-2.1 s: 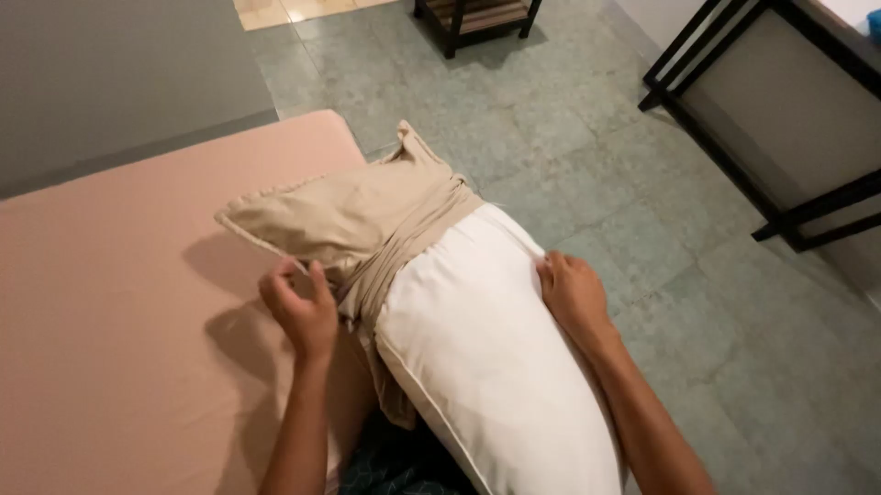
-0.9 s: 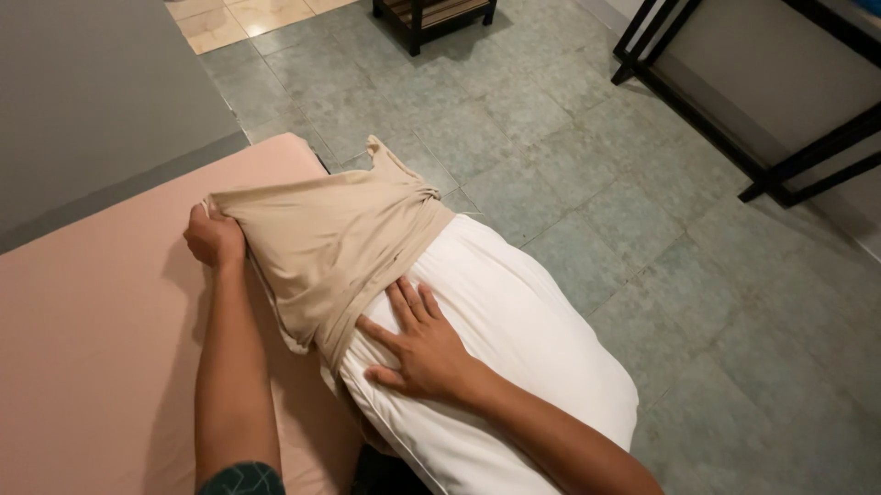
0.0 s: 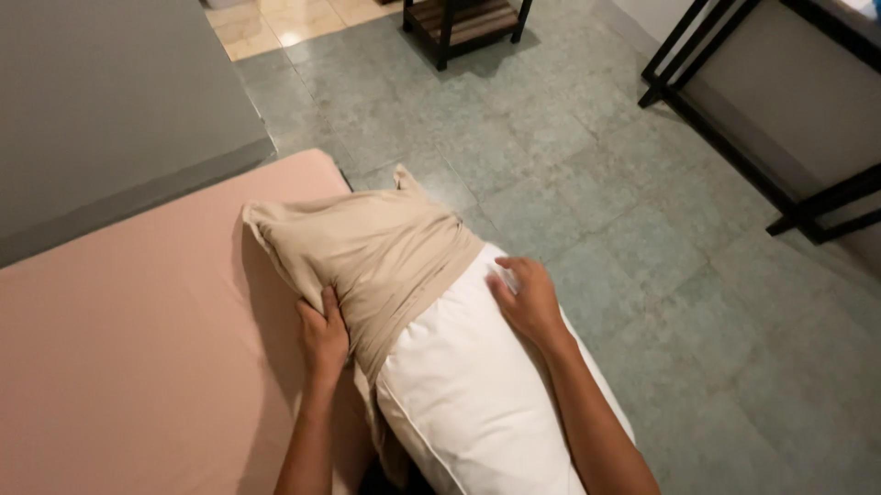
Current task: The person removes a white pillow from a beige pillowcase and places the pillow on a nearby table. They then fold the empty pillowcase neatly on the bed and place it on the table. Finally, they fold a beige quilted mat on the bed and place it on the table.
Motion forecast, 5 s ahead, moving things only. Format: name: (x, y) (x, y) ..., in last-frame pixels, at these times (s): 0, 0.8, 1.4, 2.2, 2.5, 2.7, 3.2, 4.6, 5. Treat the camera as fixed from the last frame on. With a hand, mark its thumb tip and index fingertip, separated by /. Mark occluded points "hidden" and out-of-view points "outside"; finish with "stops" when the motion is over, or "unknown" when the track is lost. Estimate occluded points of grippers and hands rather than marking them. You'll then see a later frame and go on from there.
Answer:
white pillow: (461, 364) (493, 286) (549, 146) (505, 105) (519, 72) (524, 38) (520, 64) outside (504, 22)
beige pillowcase: (365, 258) (439, 197) (461, 56) (416, 51) (421, 35) outside (427, 44) outside outside
left hand: (328, 292)/(321, 307) (427, 191)/(415, 209) (445, 32)/(435, 65) (375, 20)/(372, 38) (377, 12)/(371, 26) outside (445, 15)/(424, 26) outside outside
right hand: (490, 282)/(495, 264) (509, 251)/(504, 253) (536, 97)/(532, 106) (486, 52)/(482, 60) (495, 24)/(488, 31) (499, 14)/(490, 23) outside/(503, 3) outside outside

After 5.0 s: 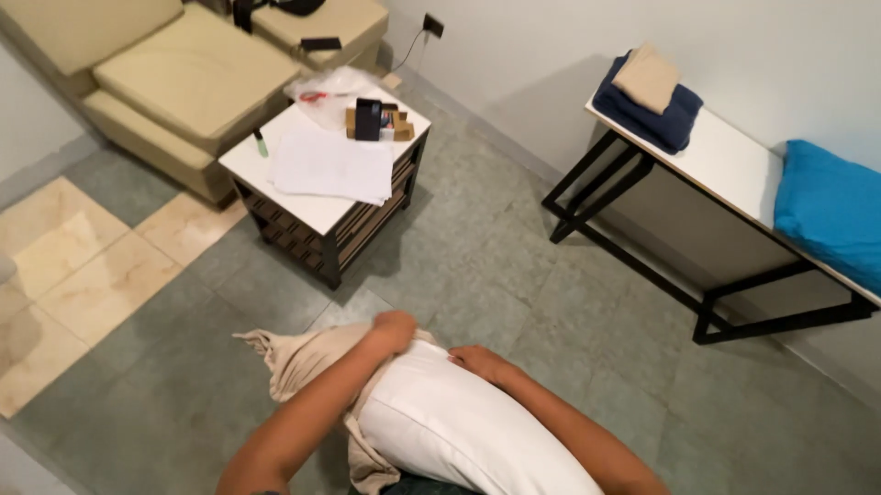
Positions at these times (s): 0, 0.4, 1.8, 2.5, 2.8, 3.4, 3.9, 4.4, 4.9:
white pillow: (468, 424) (463, 408) (449, 391) (434, 406) (432, 409) (432, 414) (418, 409) (473, 381) (508, 420)
beige pillowcase: (324, 364) (312, 351) (331, 319) (309, 337) (312, 319) (339, 402) (328, 410) (306, 369) (349, 395)
left hand: (407, 333)/(402, 330) (376, 340)/(365, 330) (351, 326)/(341, 327) (324, 337)/(298, 341) (312, 325)/(293, 331) (309, 348)/(304, 345) (301, 364)/(301, 374) (280, 351)/(283, 365) (360, 352)/(358, 353)
right hand: (450, 356)/(448, 362) (457, 348)/(458, 353) (461, 335)/(462, 335) (368, 365)/(376, 353) (371, 370)/(387, 366) (390, 373)/(400, 371) (395, 372)/(386, 365) (471, 324)/(470, 316) (502, 343)/(503, 331)

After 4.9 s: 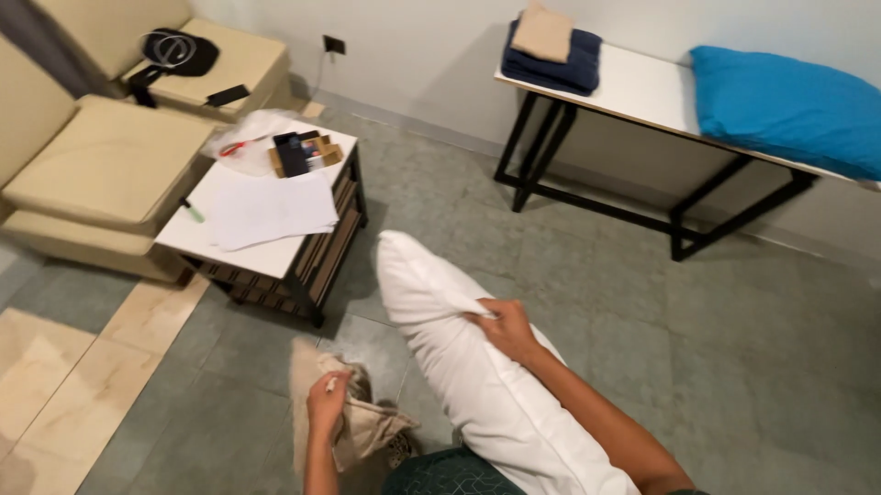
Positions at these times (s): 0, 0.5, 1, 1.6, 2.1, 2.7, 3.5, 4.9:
white pillow: (496, 385) (517, 391) (545, 396) (567, 421) (578, 437) (581, 385) (587, 369) (502, 394)
beige pillowcase: (351, 419) (439, 436) (474, 448) (487, 453) (492, 472) (523, 453) (503, 427) (408, 434)
left hand: (346, 376)/(346, 377) (432, 334)/(421, 367) (467, 366)/(448, 371) (487, 391)/(474, 380) (491, 402)/(483, 390) (527, 401)/(508, 400) (457, 363)/(466, 386) (407, 378)/(395, 378)
right hand: (468, 318)/(466, 307) (471, 365)/(463, 346) (563, 345)/(569, 344) (542, 365)/(547, 374) (589, 374)/(592, 386) (624, 362)/(625, 373) (620, 341)/(613, 343) (526, 351)/(536, 358)

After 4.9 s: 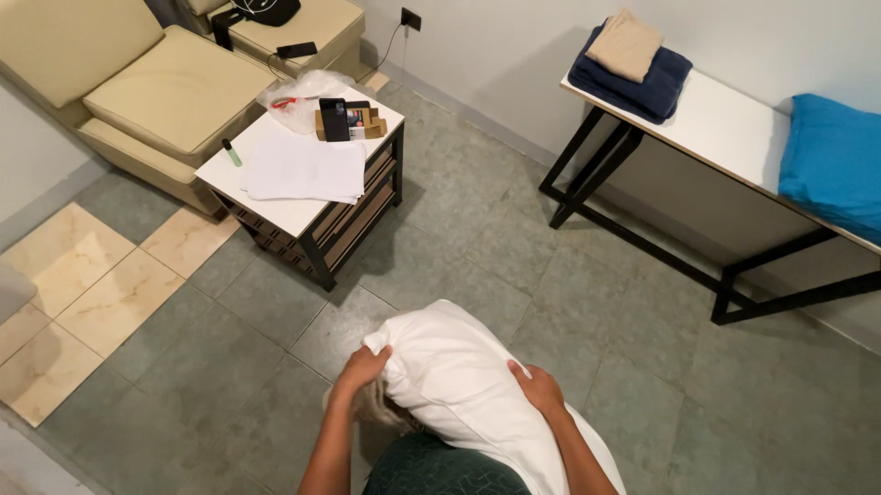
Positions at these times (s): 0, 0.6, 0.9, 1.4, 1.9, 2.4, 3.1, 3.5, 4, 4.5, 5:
white pillow: (475, 399) (469, 405) (482, 406) (507, 392) (578, 396) (616, 398) (616, 396) (640, 371) (651, 321) (705, 281) outside
beige pillowcase: (372, 406) (302, 429) (322, 429) (373, 403) (447, 395) (498, 394) (465, 361) (495, 363) (534, 262) (567, 258) (691, 255)
left hand: (387, 352)/(378, 348) (384, 371)/(367, 384) (382, 365)/(364, 377) (410, 347)/(390, 340) (460, 348)/(448, 346) (522, 311)/(497, 337) (556, 341)/(502, 335) (591, 317)/(546, 318) (594, 259)/(571, 269) (633, 231)/(603, 238) (724, 204)/(696, 229)
right hand: (512, 364)/(522, 375) (490, 366)/(492, 370) (486, 362)/(490, 369) (531, 364)/(538, 380) (613, 382)/(626, 378) (661, 398)/(663, 407) (665, 389)/(657, 400) (691, 368)/(691, 373) (711, 313)/(704, 330) (755, 263)/(766, 284) outside

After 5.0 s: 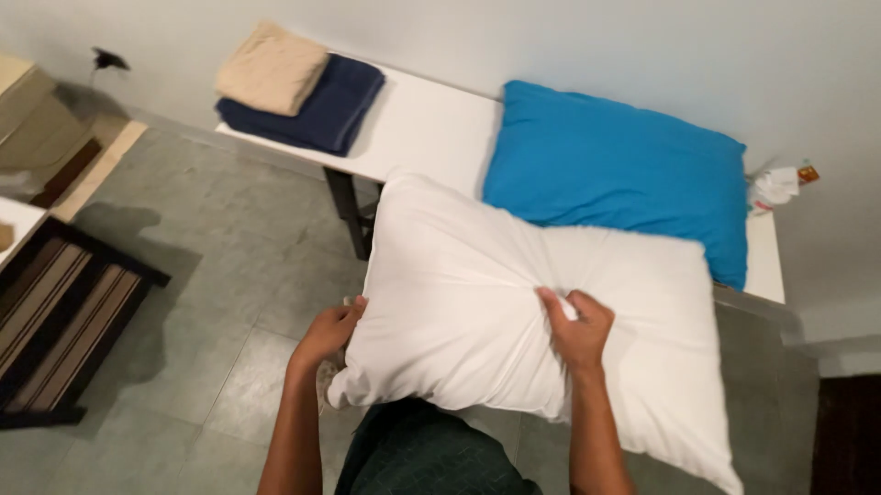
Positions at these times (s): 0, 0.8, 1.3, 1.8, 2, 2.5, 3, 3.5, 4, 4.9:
white pillow: (537, 316) (704, 172) (660, 161) (663, 146) (647, 136) stops
beige pillowcase: (330, 378) (440, 210) (445, 205) (516, 220) (508, 251) (479, 331) outside outside outside outside
left hand: (363, 300)/(363, 324) (534, 153)/(515, 161) (527, 175)/(495, 180) (492, 190)/(494, 176) (465, 218)/(469, 201) (458, 328)/(450, 294) outside outside outside outside
right hand: (537, 290)/(563, 321) (754, 151)/(770, 192) (645, 139)/(652, 130) (643, 126)/(652, 118) (675, 121)/(675, 117) (488, 325)/(461, 304) outside outside outside outside

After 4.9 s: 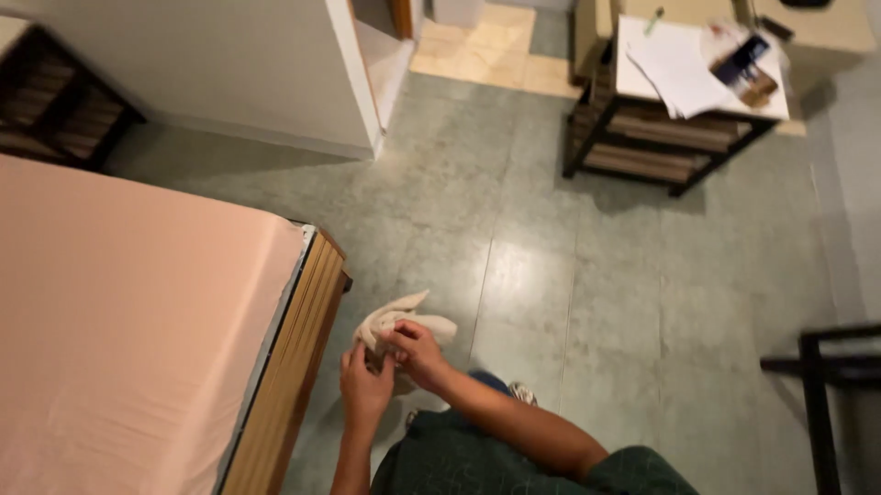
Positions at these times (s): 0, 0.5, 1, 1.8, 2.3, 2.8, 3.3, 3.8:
beige pillowcase: (399, 337) (382, 334) (359, 336) (352, 354) (348, 364) (331, 434) (302, 480) outside
left hand: (391, 359)/(367, 340) (354, 328)/(352, 316) (334, 306)/(339, 300) (303, 329)/(323, 314) (284, 340)/(309, 315) (254, 363)/(283, 321) (258, 424)/(285, 391) (226, 439)/(239, 431)
right hand: (387, 333)/(391, 334) (381, 309)/(373, 305) (392, 321)/(384, 310) (364, 382)/(368, 373) (389, 420)/(391, 411) outside outside outside

